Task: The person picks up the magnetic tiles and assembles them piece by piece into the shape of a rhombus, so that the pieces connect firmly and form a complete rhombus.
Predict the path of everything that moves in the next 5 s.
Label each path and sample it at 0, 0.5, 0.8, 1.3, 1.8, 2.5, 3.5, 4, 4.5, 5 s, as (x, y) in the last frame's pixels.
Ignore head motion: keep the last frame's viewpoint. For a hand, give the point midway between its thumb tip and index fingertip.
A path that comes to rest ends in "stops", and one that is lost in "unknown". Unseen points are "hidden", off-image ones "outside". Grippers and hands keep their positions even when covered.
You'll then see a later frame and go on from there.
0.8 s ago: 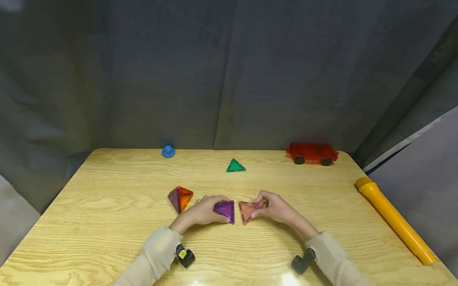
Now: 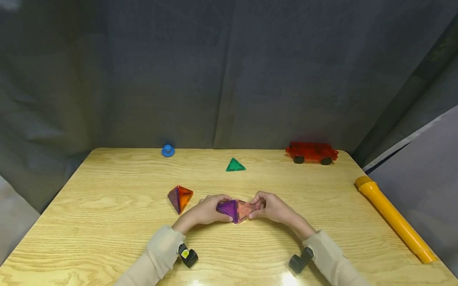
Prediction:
green triangular magnetic tile: (235, 165) (235, 165) (235, 165) (235, 165) (235, 165) (234, 166) (241, 174) (250, 185) (255, 189) (255, 188)
right hand: (256, 209) (256, 210) (256, 211) (254, 194) (249, 177) (246, 171) (255, 181) (265, 190) (270, 195) (263, 185)

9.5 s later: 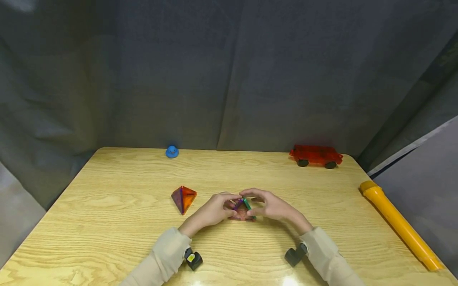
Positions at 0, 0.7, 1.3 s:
right hand: (249, 201) (251, 205) (257, 207)

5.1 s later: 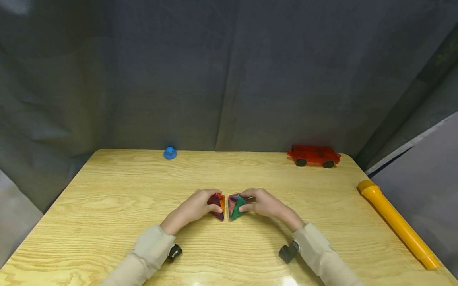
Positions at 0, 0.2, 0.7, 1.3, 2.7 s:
green triangular magnetic tile: (238, 207) (238, 207) (236, 206) (231, 207) (237, 194)
orange, red and purple tile assembly: (218, 205) (221, 205) (221, 206) (220, 205) (226, 195)
left hand: (229, 199) (232, 198) (232, 198) (234, 199) (238, 189)
right hand: (244, 201) (244, 201) (241, 200) (234, 198) (238, 186)

